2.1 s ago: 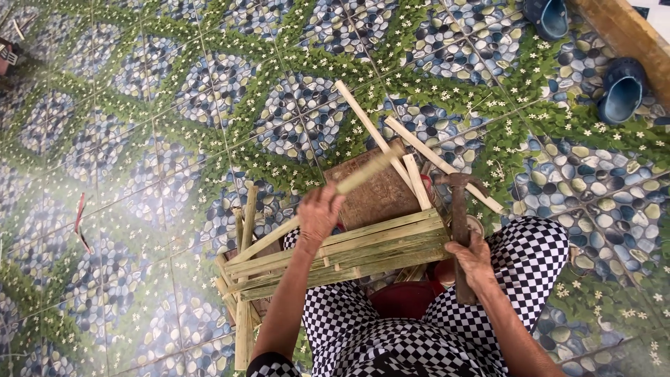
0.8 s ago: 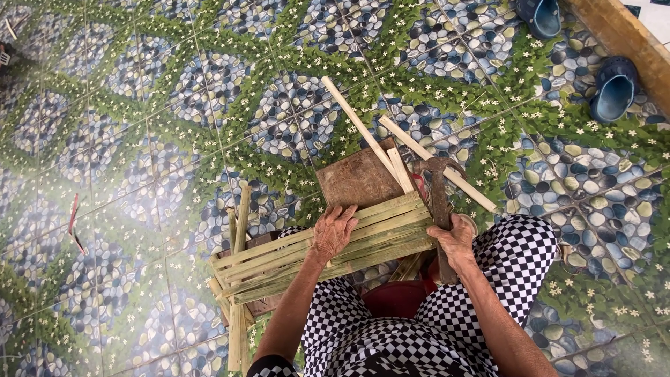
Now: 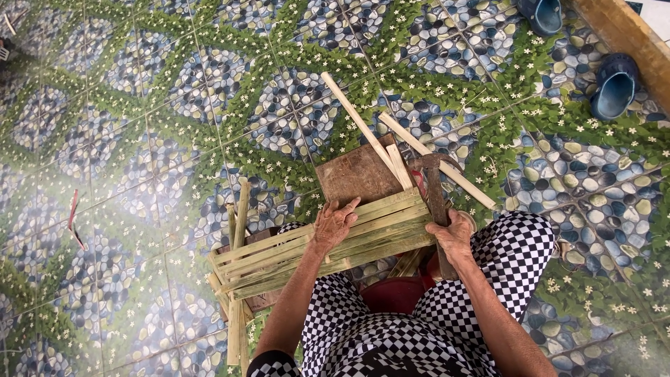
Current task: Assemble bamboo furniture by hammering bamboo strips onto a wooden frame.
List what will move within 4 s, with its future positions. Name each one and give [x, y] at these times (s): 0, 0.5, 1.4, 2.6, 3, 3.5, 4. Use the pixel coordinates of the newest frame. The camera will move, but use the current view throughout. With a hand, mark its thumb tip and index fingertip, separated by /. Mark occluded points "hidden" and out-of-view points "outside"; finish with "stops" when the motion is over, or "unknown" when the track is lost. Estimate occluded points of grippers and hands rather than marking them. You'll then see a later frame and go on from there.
claw hammer: [438, 203] [448, 203] [446, 218] [448, 218] [441, 219] stops
left hand: [358, 213]/[359, 198] [355, 214]/[359, 198] [356, 217]/[359, 199] [420, 252]/[407, 197] stops
right hand: [426, 224]/[445, 211] [444, 230]/[454, 216] [456, 247]/[461, 225] [457, 246]/[464, 228] [449, 247]/[454, 220] [447, 252]/[450, 224] [442, 247]/[443, 219]

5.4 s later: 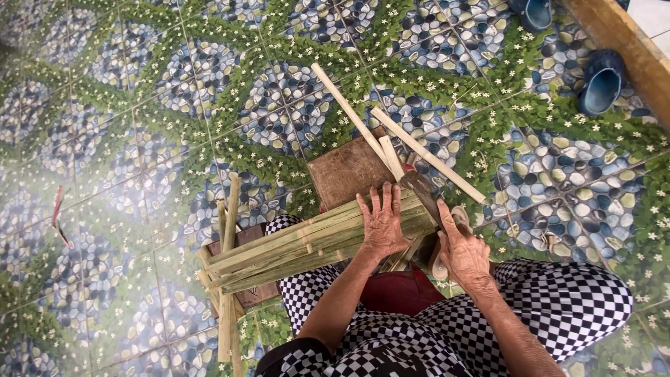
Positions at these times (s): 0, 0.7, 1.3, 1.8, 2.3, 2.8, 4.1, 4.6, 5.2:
claw hammer: [431, 209] [451, 212] [431, 206] [432, 204] [450, 200] [452, 199] [434, 212] stops
left hand: [410, 242]/[397, 186] [411, 240]/[396, 186] [410, 241]/[393, 187] [413, 240]/[392, 187] [410, 241]/[391, 187] [400, 250]/[380, 191] [375, 246]/[365, 191] [379, 245]/[361, 191] [389, 244]/[360, 192]
right hand: [441, 237]/[442, 205] [455, 235]/[457, 205] [445, 232]/[441, 203] [444, 225]/[447, 198] [442, 216]/[455, 195] [439, 210]/[452, 212] [416, 225]/[427, 220] [410, 228]/[422, 223] [414, 224]/[422, 219]

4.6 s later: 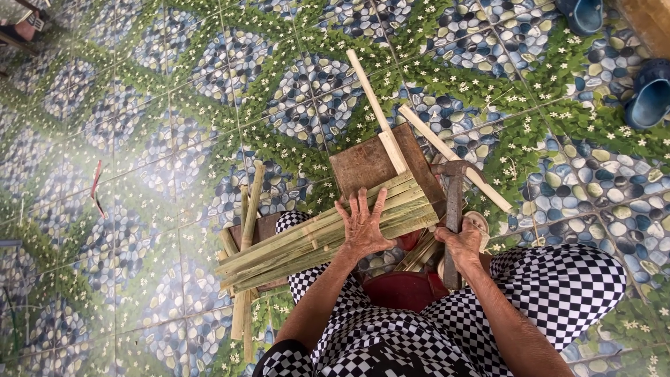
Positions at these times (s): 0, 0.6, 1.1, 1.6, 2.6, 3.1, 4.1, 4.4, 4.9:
claw hammer: [453, 214] [455, 214] [456, 215] [460, 212] [459, 213] [460, 212] [393, 220] [396, 201] [393, 202]
left hand: [395, 244]/[382, 189] [405, 245]/[381, 189] [405, 244]/[380, 189] [405, 244]/[380, 190] [405, 241]/[386, 187] [407, 244]/[386, 188] [318, 230]/[309, 213] [260, 254]/[231, 251] [229, 272]/[222, 278]
right hand: [428, 231]/[441, 226] [433, 226]/[442, 222] [433, 226]/[443, 224] [438, 223]/[448, 218] [435, 226]/[444, 225] [436, 224]/[444, 223] [386, 230]/[395, 201] [388, 216]/[398, 191] [387, 211]/[395, 189]

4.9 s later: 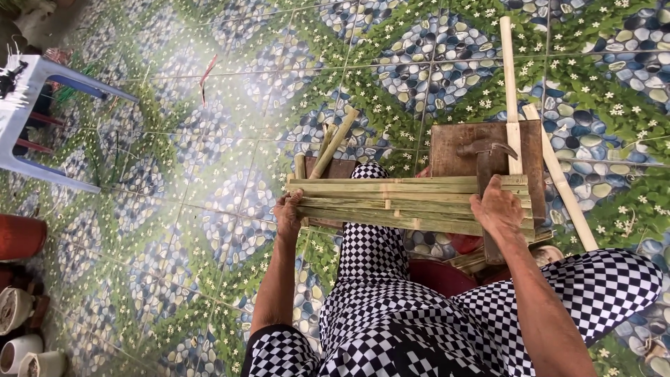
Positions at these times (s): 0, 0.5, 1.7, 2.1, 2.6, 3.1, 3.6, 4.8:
left hand: [301, 188]/[292, 191] [300, 190]/[293, 193] [301, 204]/[296, 200] [300, 205]/[296, 203] [301, 205]/[300, 202] [296, 190]/[294, 190] [302, 190]/[302, 193] [302, 209]/[301, 212]
right hand: [476, 199]/[494, 181] [472, 197]/[497, 181] [408, 189]/[414, 185] [415, 183]/[419, 184] [413, 178]/[418, 179] [408, 185]/[419, 181] stops

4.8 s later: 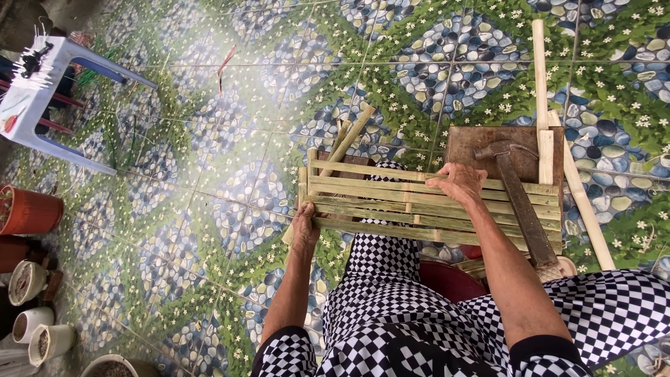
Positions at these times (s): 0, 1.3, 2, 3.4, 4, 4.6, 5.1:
left hand: [314, 202]/[312, 205] [308, 179]/[313, 190] [315, 188]/[322, 188] [314, 182]/[313, 185] [313, 182]/[313, 178] stops

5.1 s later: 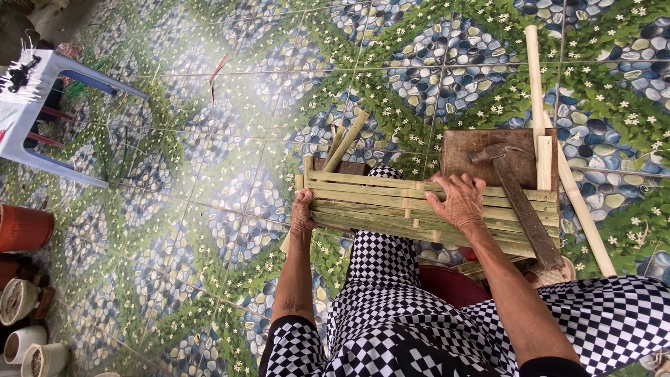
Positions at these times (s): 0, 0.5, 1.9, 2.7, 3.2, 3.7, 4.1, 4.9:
bamboo slat panel: [430, 214] [430, 213] [438, 211] [444, 210] stops
left hand: [309, 188]/[310, 186] [310, 191]/[312, 184] [310, 195]/[316, 190] [302, 230]/[300, 226] [232, 170]/[222, 163] [281, 202]/[275, 200] [332, 228]/[330, 233] [335, 225]/[328, 228]
right hand: [427, 195]/[438, 185] [428, 194]/[437, 183] [487, 215]/[493, 194] unknown

